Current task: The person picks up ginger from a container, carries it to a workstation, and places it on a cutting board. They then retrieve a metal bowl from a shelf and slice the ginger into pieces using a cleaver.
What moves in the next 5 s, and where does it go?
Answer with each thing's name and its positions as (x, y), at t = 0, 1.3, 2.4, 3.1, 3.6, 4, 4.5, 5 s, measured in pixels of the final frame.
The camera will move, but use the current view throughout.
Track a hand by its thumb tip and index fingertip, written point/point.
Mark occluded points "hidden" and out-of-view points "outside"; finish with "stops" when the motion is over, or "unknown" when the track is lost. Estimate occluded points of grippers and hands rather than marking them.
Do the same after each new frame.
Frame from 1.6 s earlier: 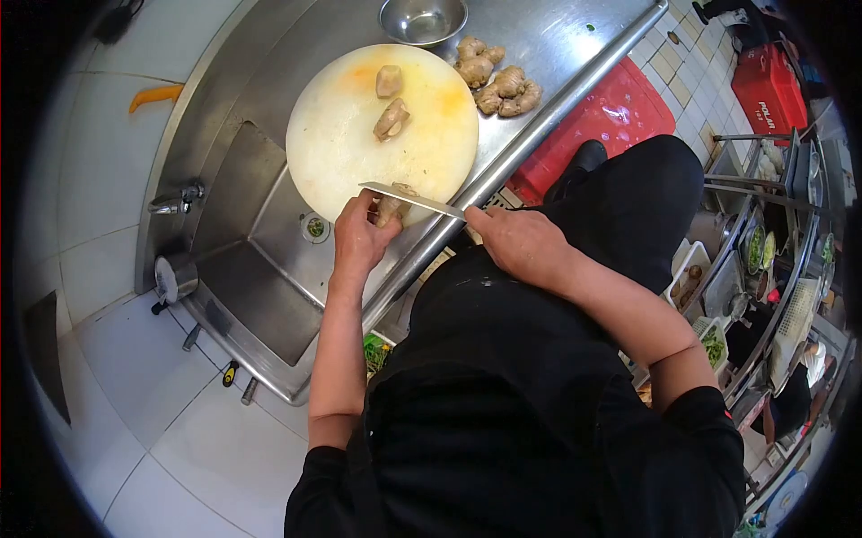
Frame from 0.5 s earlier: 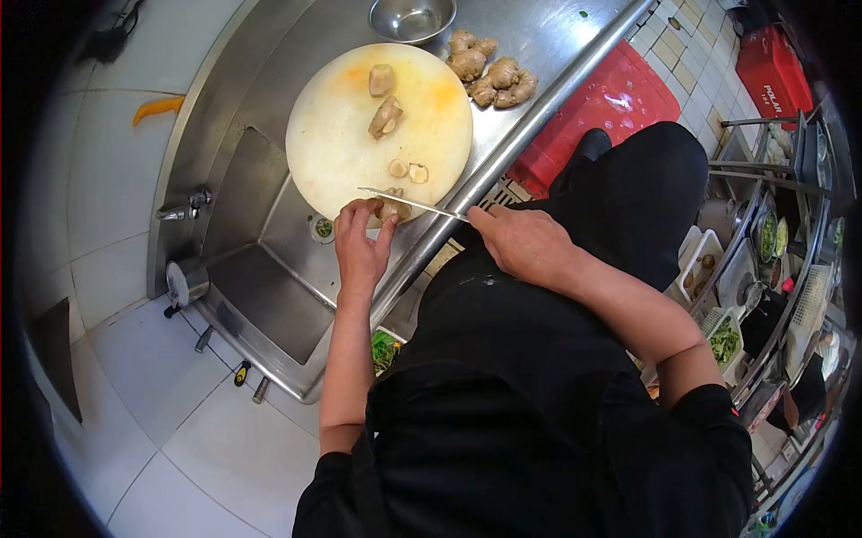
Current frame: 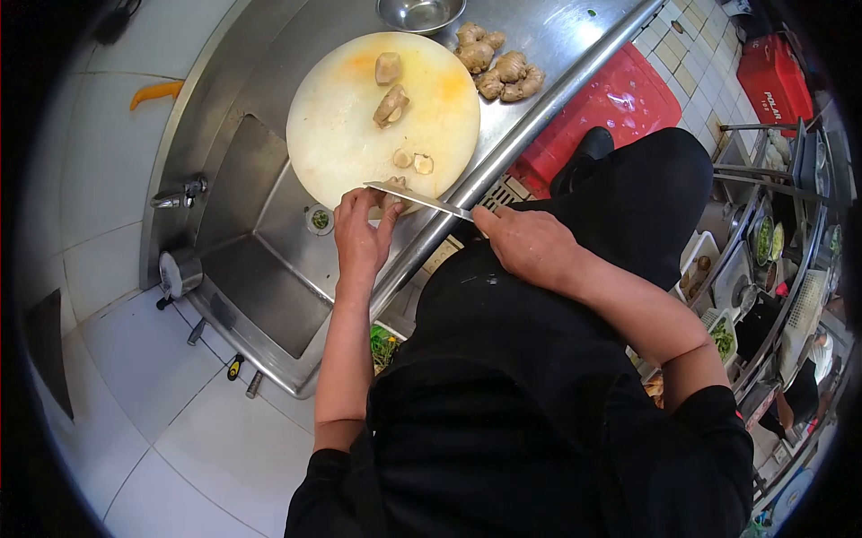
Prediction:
steel cleaver: (426, 200) (411, 172) (433, 200) (444, 177) (430, 197) (426, 199) (425, 181) (413, 194)
left hand: (401, 207)/(380, 196) (396, 216)/(385, 199) (403, 208)/(384, 188) (400, 210)/(385, 190) (399, 212)/(384, 194) (398, 212)/(382, 194) (392, 225)/(383, 204) (385, 216)/(378, 192)
right hand: (497, 236)/(490, 222) (476, 211)/(461, 189) (512, 230)/(500, 217) (506, 213)/(499, 201) (505, 226)/(500, 212) (501, 225)/(492, 211) (483, 207)/(479, 193) (486, 220)/(483, 209)

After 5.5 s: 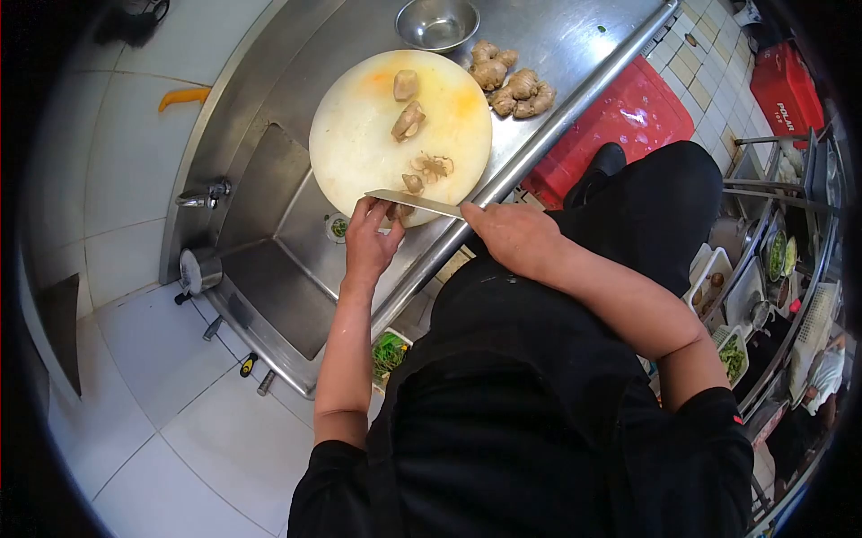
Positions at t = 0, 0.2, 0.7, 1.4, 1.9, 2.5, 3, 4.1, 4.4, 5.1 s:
knobby ginger piece: (400, 211) (401, 207) (377, 203) (389, 213) (392, 211) (392, 212) (390, 217) (389, 220) (392, 217) (395, 216)
left hand: (400, 221)/(393, 198) (400, 225)/(395, 202) (376, 212)/(364, 193) (395, 210)/(380, 202) (398, 212)/(382, 201) (389, 220)/(379, 205) (388, 224)/(378, 207) (398, 217)/(381, 208) (396, 222)/(381, 216) (399, 221)/(388, 213)
right hand: (490, 227)/(477, 213) (483, 220)/(475, 210) (485, 230)/(483, 218) (486, 237)/(479, 224) (487, 234)/(475, 219) (453, 218)/(453, 207) (479, 217)/(481, 207) (482, 234)/(469, 222) (470, 225)/(463, 213) (498, 243)/(482, 227)

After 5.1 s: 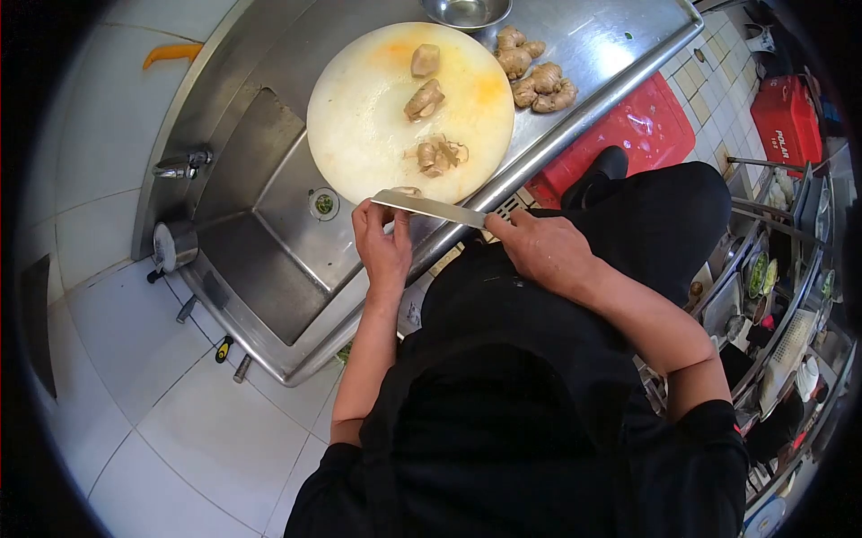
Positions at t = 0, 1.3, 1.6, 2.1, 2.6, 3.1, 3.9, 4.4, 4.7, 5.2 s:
steel cleaver: (434, 207) (436, 208) (435, 206) (429, 186) (444, 173) (436, 204) (414, 190) (434, 204) (432, 205) (431, 193)
left hand: (405, 207)/(392, 196) (405, 213)/(391, 198) (405, 212)/(390, 195) (405, 214)/(392, 198) (416, 216)/(390, 196) (415, 215)/(391, 194) (412, 222)/(391, 201) (407, 210)/(379, 193) stops
right hand: (515, 242)/(499, 224) (515, 237)/(502, 223) (515, 237)/(499, 222) (483, 208)/(478, 195) (501, 210)/(498, 197) (515, 233)/(503, 218) (479, 210)/(470, 200) (509, 237)/(500, 221) (509, 238)/(497, 224) (480, 215)/(475, 202)

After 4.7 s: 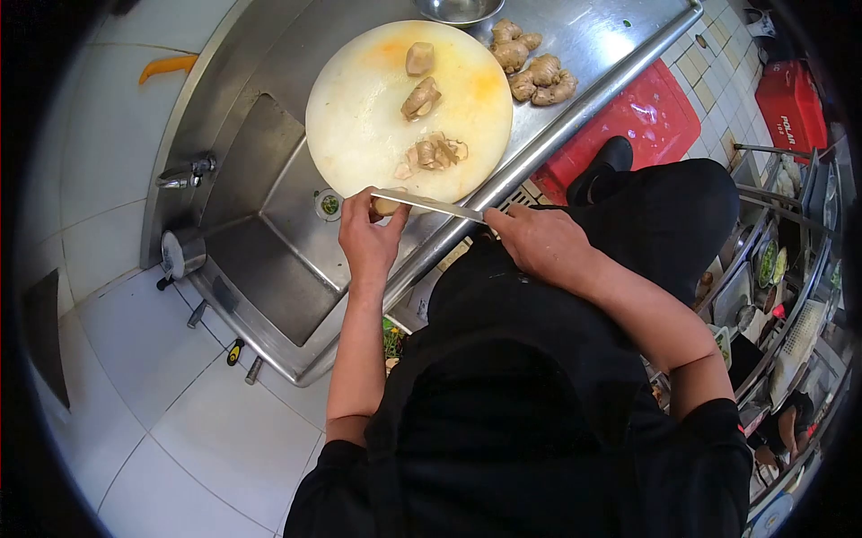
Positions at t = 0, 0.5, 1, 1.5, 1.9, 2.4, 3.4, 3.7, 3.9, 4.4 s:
steel cleaver: (432, 204) (431, 192) (444, 191) (440, 185) (433, 189) (433, 200) (417, 190) (427, 170) (437, 179) (440, 199)
knobby ginger piece: (387, 204) (390, 200) (380, 204) (406, 189) (406, 190) (401, 196) (406, 193) (409, 186) (406, 188) (405, 193)
left hand: (406, 207)/(377, 190) (407, 206)/(382, 193) (375, 205)/(364, 205) (399, 195)/(389, 195) (414, 196)/(393, 179) (412, 198)/(393, 182) (419, 196)/(395, 184) (417, 199)/(396, 184) (416, 201)/(394, 188) (417, 200)/(400, 184)
right hand: (510, 235)/(498, 221) (481, 213)/(476, 199) (482, 210)/(479, 195) (492, 216)/(490, 204) (503, 228)/(500, 215) (514, 241)/(502, 220) (502, 208)/(482, 192) (493, 187)/(475, 173) (484, 197)/(475, 182) (519, 234)/(505, 215)

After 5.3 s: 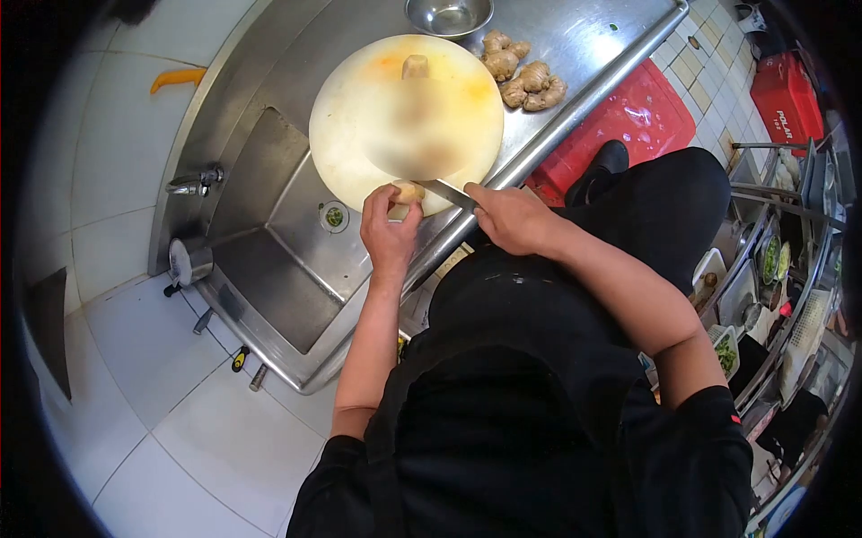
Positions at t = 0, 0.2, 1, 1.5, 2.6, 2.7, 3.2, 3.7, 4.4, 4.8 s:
steel cleaver: (434, 187) (433, 181) (440, 176) (426, 206) (421, 187) (419, 200) (415, 205) (416, 174) (475, 186) (490, 206)
knobby ginger piece: (407, 192) (406, 193) (398, 200) (394, 201) (400, 207) (401, 207) (394, 207) (395, 199) (356, 105) (356, 105)
left hand: (416, 201)/(398, 188) (416, 202)/(396, 187) (412, 210)/(389, 194) (410, 212)/(385, 196) (409, 224)/(384, 207) (411, 221)/(386, 206) (411, 215)/(388, 196) (401, 205)/(376, 196) (435, 143)/(412, 116) (425, 168)/(405, 151)
right hand: (482, 214)/(475, 196) (476, 206)/(471, 189) (493, 217)/(484, 201) (505, 238)/(486, 218) (490, 223)/(476, 205) (496, 231)/(479, 211) (493, 231)/(470, 212) (490, 211)/(474, 192) (527, 221)/(525, 197) (563, 239)/(559, 220)

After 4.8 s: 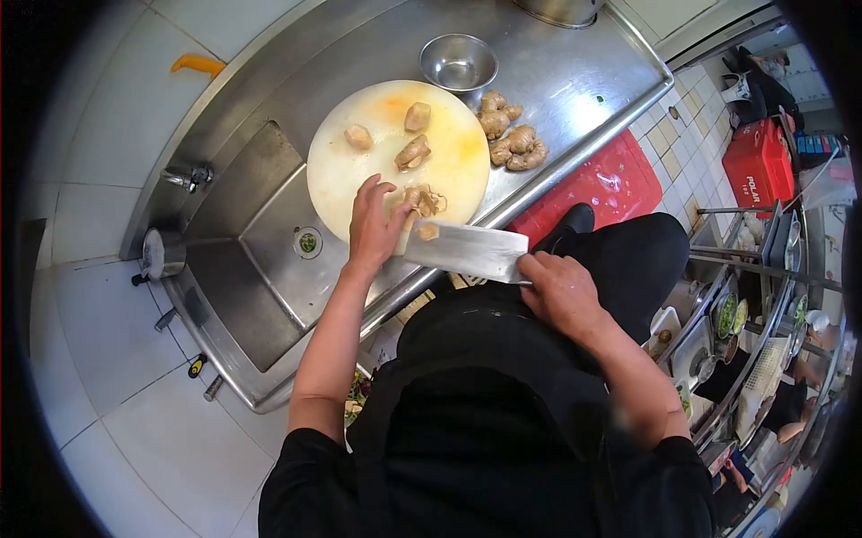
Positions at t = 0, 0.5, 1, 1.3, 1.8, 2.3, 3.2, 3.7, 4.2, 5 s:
steel cleaver: (469, 252) (481, 245) (500, 207) (463, 210) (398, 255) (333, 386) (570, 127) (572, 148) (452, 211) (440, 207)
oblong ginger piece: (414, 153) (414, 153) (414, 153) (414, 153) (414, 153) (414, 153) (418, 151) (414, 192) (411, 206) (412, 199)
left hand: (412, 209)/(396, 190) (427, 211)/(406, 187) (425, 213)/(396, 182) (445, 217)/(406, 172) (379, 226)/(362, 209) (306, 411)/(295, 419) (420, 167)/(425, 136) (416, 210)/(404, 185) (419, 211)/(410, 191) (422, 208)/(410, 191)
right hand: (531, 288)/(529, 270) (541, 285)/(540, 267) (512, 242)/(509, 241) (477, 244)/(479, 239) (410, 271)/(414, 259) (361, 368)/(362, 354) (583, 170)/(580, 176) (588, 200)/(584, 198) (499, 264)/(499, 255) (486, 258)/(483, 247)

